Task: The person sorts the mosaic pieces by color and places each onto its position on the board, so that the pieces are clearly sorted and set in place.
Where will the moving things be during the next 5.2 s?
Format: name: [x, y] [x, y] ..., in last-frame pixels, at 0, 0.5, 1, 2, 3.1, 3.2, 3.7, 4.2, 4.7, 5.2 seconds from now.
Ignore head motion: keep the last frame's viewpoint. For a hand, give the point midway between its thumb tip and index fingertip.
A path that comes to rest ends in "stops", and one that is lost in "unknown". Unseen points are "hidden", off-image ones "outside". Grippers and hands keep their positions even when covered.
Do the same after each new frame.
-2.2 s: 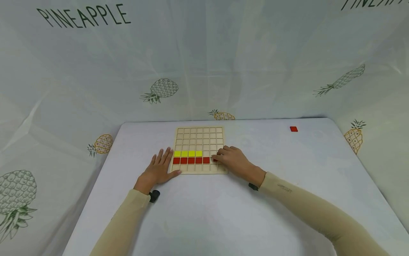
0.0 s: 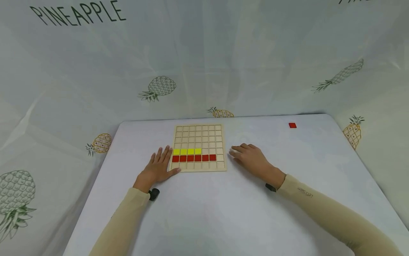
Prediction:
red square mosaic tile: [293, 125] [293, 125] [293, 125] [292, 126] [271, 131] [266, 134] [244, 144] [231, 151] [222, 156] [220, 157]
right hand: [234, 157] [267, 145] [286, 137] [296, 128] [276, 132] [271, 134] [248, 144] [233, 152] [225, 158] [222, 159]

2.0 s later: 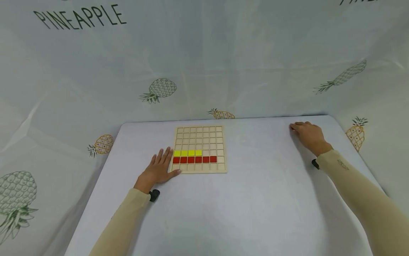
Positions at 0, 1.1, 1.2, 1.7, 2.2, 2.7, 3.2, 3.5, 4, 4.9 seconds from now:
red square mosaic tile: [293, 127] [273, 133] [267, 135] [245, 146] [232, 152] [223, 158] stops
right hand: [298, 129] [277, 134] [272, 135] [249, 146] [234, 153] [226, 159] [223, 160] [224, 162] [225, 166] [260, 160]

